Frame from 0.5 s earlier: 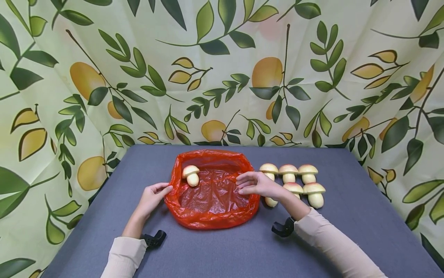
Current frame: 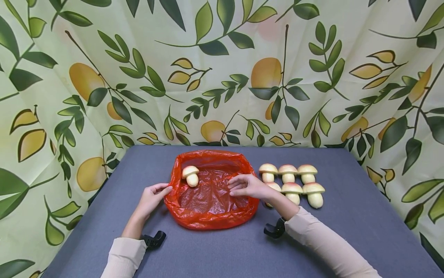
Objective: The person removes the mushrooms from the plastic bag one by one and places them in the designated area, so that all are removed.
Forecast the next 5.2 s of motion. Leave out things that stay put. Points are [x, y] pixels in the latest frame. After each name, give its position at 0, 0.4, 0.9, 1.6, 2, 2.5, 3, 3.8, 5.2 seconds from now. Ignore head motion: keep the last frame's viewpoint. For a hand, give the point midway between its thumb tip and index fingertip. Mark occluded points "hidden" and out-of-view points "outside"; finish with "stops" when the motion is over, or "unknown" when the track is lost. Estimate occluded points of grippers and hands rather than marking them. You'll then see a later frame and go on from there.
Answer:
right hand: [232, 190] [226, 189] [218, 187] [208, 183] [204, 178] [200, 175] [196, 176] [193, 179] [193, 181]

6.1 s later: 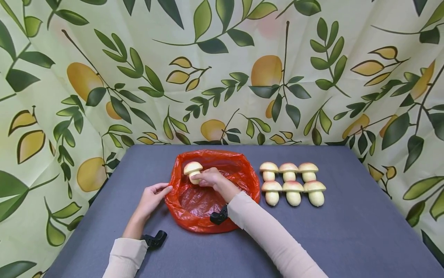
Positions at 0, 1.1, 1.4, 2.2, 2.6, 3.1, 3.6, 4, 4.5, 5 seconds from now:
cream toy mushroom with reddish cap: [194, 172] [196, 172] [201, 171] [213, 176] [224, 184] [237, 189] [252, 190] [260, 196] [264, 203] hidden
right hand: [195, 178] [197, 177] [202, 177] [219, 181] [230, 190] [241, 195] [255, 199] [262, 206] [267, 214] unknown

